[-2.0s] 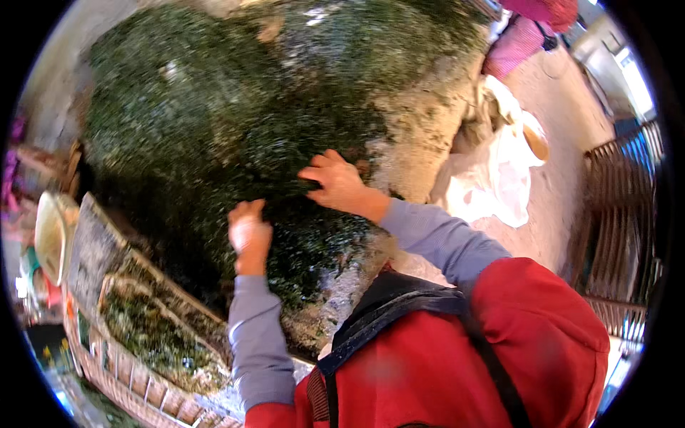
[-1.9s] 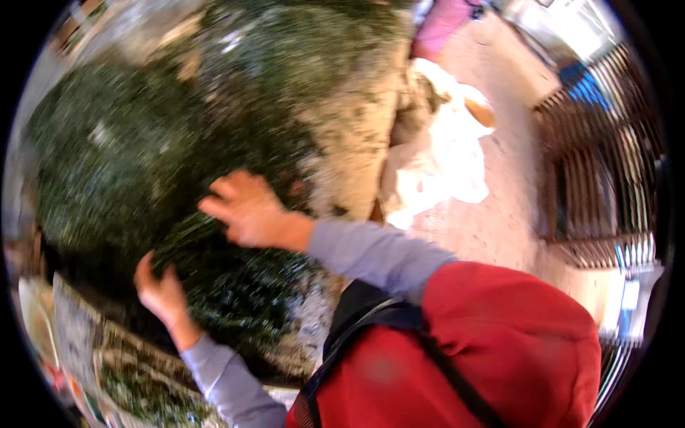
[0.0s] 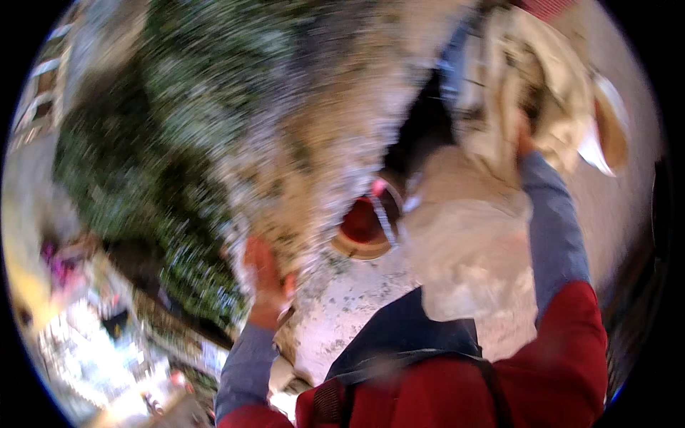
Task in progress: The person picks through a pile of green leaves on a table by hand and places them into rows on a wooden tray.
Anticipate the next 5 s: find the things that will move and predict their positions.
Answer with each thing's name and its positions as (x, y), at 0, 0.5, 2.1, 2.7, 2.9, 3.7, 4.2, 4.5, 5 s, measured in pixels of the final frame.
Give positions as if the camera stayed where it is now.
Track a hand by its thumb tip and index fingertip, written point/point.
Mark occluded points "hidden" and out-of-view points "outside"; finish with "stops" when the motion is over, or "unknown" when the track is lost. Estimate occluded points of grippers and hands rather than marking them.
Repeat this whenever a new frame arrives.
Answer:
loose heap of green seaweed: (198, 257) (198, 257) (198, 257) (198, 257) (198, 257) (198, 257) (198, 257) (202, 267) (160, 288)
handful of pale powder: hidden (564, 109) (182, 203) hidden hidden hidden hidden hidden hidden
handful of pale powder: hidden hidden hidden hidden hidden (515, 106) (171, 236) hidden hidden
left hand: (292, 274)/(262, 243) (301, 262)/(271, 232) (200, 273)/(184, 268) (232, 247)/(220, 234) (231, 252)/(218, 238) (244, 245)/(226, 231) (190, 261)/(159, 249) (217, 284)/(201, 266) (144, 287)/(144, 280)
right hand: (495, 112)/(488, 109) (571, 97)/(561, 87) (201, 245)/(200, 243) (546, 93)/(543, 87) (522, 106)/(522, 101) (508, 88)/(502, 75) (163, 227)/(152, 216) (211, 266)/(190, 243) (131, 261)/(127, 241)

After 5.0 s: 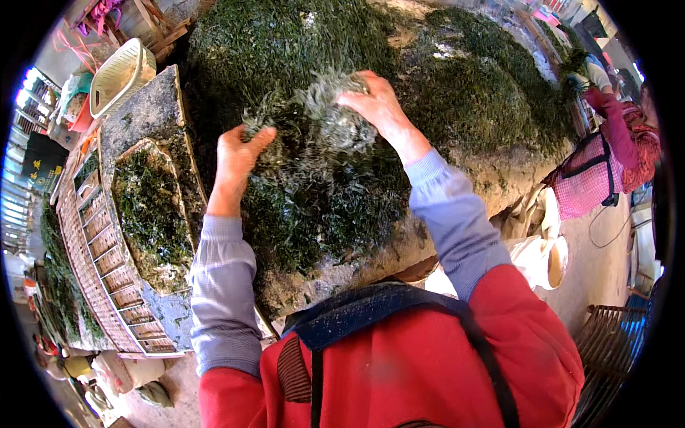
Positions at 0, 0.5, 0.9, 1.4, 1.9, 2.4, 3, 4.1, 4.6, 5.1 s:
loose heap of green seaweed: (312, 160) (313, 181) (319, 188) (314, 177) (312, 187) (309, 157) (300, 143) (317, 154) (305, 111) (315, 170)
left hand: (275, 136)/(267, 132) (264, 168)/(266, 138) (287, 194)/(295, 173) (275, 209)/(278, 188) (293, 190)/(294, 165) (293, 186)/(276, 149) (254, 134)/(234, 104) (304, 158)/(305, 124) (247, 99)/(245, 68) (305, 243)/(315, 218)
right hand: (336, 105)/(344, 91) (352, 129)/(354, 101) (353, 169)/(343, 157) (377, 145)/(372, 137) (333, 176)/(322, 162) (339, 163)/(327, 134) (319, 128)/(311, 79) (343, 156)/(343, 126) (346, 86)/(349, 57) (364, 229)/(359, 193)

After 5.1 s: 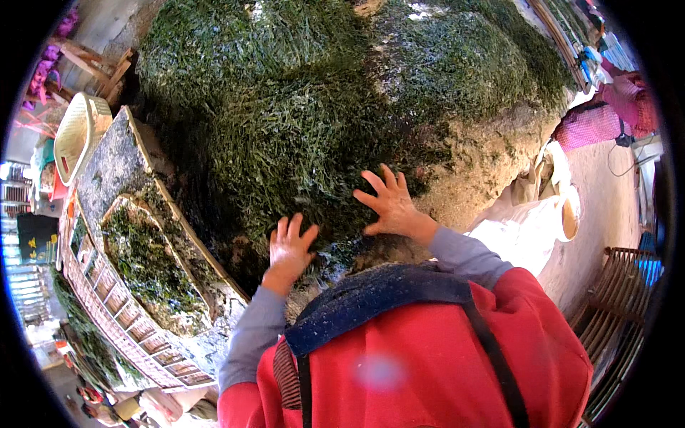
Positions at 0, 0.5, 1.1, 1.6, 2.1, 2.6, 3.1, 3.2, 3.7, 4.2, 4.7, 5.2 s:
loose heap of green seaweed: (305, 171) (278, 159) (290, 143) (293, 146) (290, 126) (280, 129) (284, 144) (278, 132) (296, 144) (283, 151) (282, 148) (312, 157)
left hand: (312, 253)/(316, 225) (235, 152)/(201, 137) (277, 167)/(279, 149) (309, 216)/(276, 190) (255, 134)/(246, 117) (262, 177)/(251, 167) (245, 190)/(244, 171) (233, 163)/(229, 137) (288, 184)/(271, 167) (247, 181)/(228, 169) (270, 180)/(257, 164) (299, 233)/(258, 198)
right hand: (370, 227)/(357, 191) (298, 122)/(323, 67) (302, 140)/(301, 122) (347, 219)/(335, 177) (312, 100)/(315, 97) (325, 140)/(333, 104) (323, 150)/(312, 124) (312, 118)/(304, 87) (332, 152)/(329, 121) (318, 130)/(326, 73) (304, 157)/(305, 132) (367, 225)/(369, 178)

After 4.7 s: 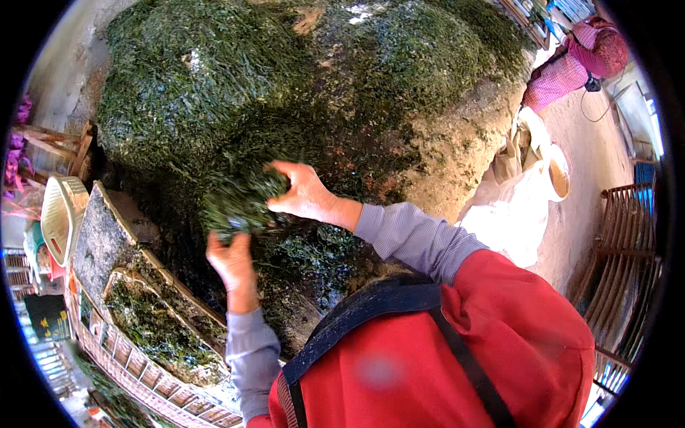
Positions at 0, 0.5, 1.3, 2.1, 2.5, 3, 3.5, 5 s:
loose heap of green seaweed: (252, 193) (283, 194) (266, 190) (262, 202) (224, 188) (273, 248) (274, 209) (274, 209)
left hand: (247, 229)/(231, 215) (288, 271)/(240, 248) (276, 269)/(277, 249) (260, 227)/(246, 210) (202, 225)/(159, 213) (254, 273)/(232, 256) (285, 318)/(280, 311) (210, 366)/(196, 350)
right hand: (274, 200)/(268, 173) (353, 247)/(345, 202) (314, 148)/(314, 132) (290, 192)/(276, 177) (247, 184)/(217, 133) (299, 226)/(284, 201) (356, 269)/(338, 232) (178, 230)/(160, 221)

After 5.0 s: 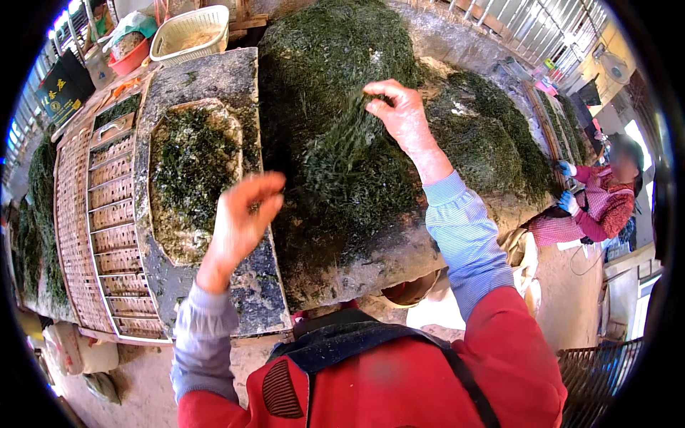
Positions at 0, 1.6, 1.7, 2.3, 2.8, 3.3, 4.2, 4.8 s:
bundle of green seaweed strands: (348, 134) (327, 157) (327, 155) (325, 113) (274, 130) (289, 198) (288, 200) (286, 63)
left hand: (278, 200)/(278, 180) (323, 108)/(336, 118) (321, 108)/(334, 117) (318, 43)/(338, 67) (265, 48)/(286, 56) (245, 163)/(260, 173) (289, 163)/(301, 164) outside
right hand: (366, 105)/(364, 92) (339, 210)/(342, 207) (343, 206)/(346, 202) (323, 114)/(299, 107) (312, 212)/(303, 208) (333, 170)/(340, 180) (305, 186)/(304, 188) (324, 200)/(322, 214)

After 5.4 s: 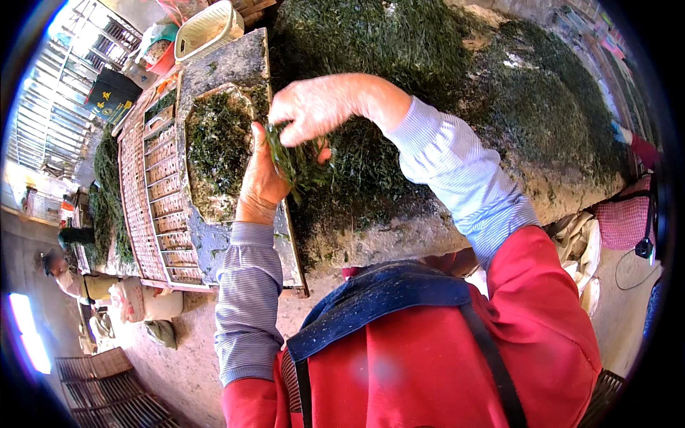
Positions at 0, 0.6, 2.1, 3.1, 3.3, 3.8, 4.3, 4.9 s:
bundle of green seaweed strands: (294, 158) (267, 185) (166, 115) (163, 138) (165, 139) (175, 130) (162, 135) (167, 134)
left hand: (250, 123)/(301, 125) (269, 147)/(273, 158) (151, 134)/(152, 135) (148, 144)/(151, 143) (135, 153)/(136, 147) (158, 146)/(158, 142) stops
right hand: (289, 144)/(295, 131) (330, 214)/(323, 207) (193, 78)/(187, 83) (171, 134)/(176, 131) (168, 138)/(174, 133) (191, 120)/(199, 104) (210, 99)/(215, 88) (189, 124)/(190, 105)

